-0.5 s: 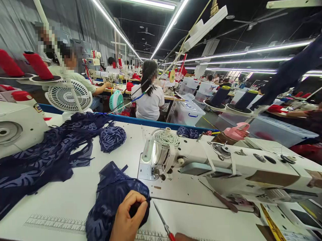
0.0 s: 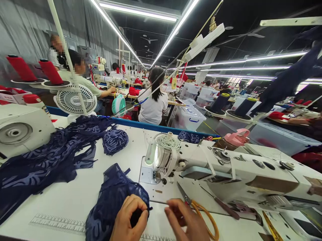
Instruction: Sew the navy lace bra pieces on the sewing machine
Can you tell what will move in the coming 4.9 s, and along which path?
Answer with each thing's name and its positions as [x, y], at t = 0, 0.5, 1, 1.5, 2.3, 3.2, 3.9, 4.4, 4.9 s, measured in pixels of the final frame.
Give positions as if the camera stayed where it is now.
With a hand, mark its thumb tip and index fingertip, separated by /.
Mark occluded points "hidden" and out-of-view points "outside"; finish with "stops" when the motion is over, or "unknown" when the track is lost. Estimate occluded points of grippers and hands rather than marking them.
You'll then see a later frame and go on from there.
navy lace bra: [114, 201] [108, 200] [116, 203] [129, 204] [130, 204] stops
left hand: [145, 207]/[144, 217] [131, 202]/[133, 211] [134, 205]/[135, 211] [149, 210]/[149, 212] [152, 213]/[154, 216] [154, 218]/[156, 219] [154, 214]/[153, 216] [153, 213]/[151, 216] [154, 212]/[153, 213]
right hand: [169, 207]/[169, 207] [144, 205]/[141, 204] unknown

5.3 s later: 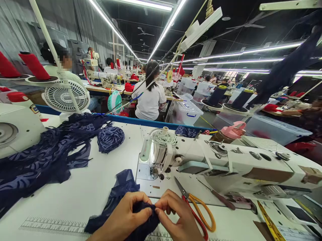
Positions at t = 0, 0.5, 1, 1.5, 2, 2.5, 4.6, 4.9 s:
navy lace bra: [125, 204] [124, 202] [125, 203] [124, 202] [120, 203] [102, 191] [112, 183] [112, 185]
left hand: [150, 209]/[151, 208] [149, 206]/[149, 209] [151, 204]/[150, 206] [151, 206]/[152, 208] [144, 204]/[140, 213] [123, 169]/[127, 173] [149, 189]/[149, 186] [150, 189]/[150, 185]
right hand: [159, 207]/[159, 215] [160, 205]/[158, 206] [161, 208]/[160, 217] [161, 206]/[162, 213] [147, 211]/[145, 207] [122, 178]/[125, 188] [156, 186]/[151, 181] [152, 188]/[151, 184]

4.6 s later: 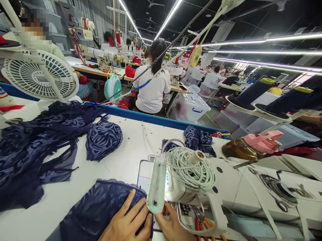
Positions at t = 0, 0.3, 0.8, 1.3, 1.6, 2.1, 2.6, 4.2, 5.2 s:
navy lace bra: [101, 211] [101, 211] [102, 212] [102, 212] [102, 213] [101, 215] [107, 210] [109, 216] [117, 215]
left hand: [153, 228]/[152, 218] [154, 227]/[153, 217] [153, 227]/[153, 219] [153, 228]/[153, 219] [153, 226]/[152, 219] [153, 228]/[152, 221] [156, 222]/[158, 209] [149, 217]/[159, 203] [151, 206]/[160, 202]

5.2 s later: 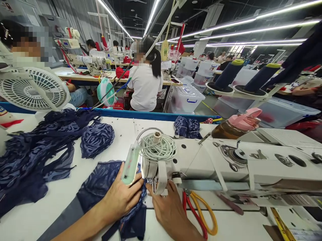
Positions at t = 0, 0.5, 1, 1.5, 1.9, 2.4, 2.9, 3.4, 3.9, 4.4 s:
navy lace bra: [110, 197] [104, 217] outside outside outside outside outside outside outside outside
left hand: [139, 188]/[147, 184] [118, 181]/[125, 176] [115, 194]/[113, 201] outside outside outside outside outside outside outside
right hand: [157, 195]/[146, 183] [157, 194]/[148, 190] outside/[131, 235] unknown

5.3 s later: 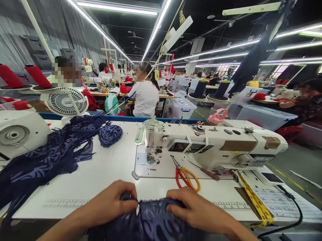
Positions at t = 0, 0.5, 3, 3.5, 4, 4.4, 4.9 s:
navy lace bra: [148, 220] [148, 182] [141, 183] [146, 179] [144, 175] [148, 175] [148, 174]
left hand: [136, 202]/[138, 202] [137, 166]/[140, 165] unknown
right hand: [169, 205]/[170, 210] [159, 184]/[151, 177] [157, 177]/[149, 174] [160, 175]/[149, 173] [158, 177]/[145, 172] [161, 179]/[151, 173] [157, 173]/[150, 169]

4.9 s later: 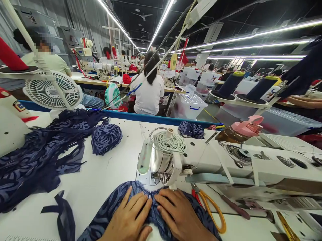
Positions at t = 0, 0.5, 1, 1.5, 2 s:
navy lace bra: [151, 206] [149, 205] [151, 206] [151, 211] outside
left hand: [154, 223]/[152, 201] [150, 223]/[152, 204] [146, 221]/[149, 202] [142, 194]/[146, 199] outside
right hand: [163, 206]/[154, 198] [162, 204]/[149, 194] [166, 199]/[155, 186] [164, 214]/[162, 216] unknown

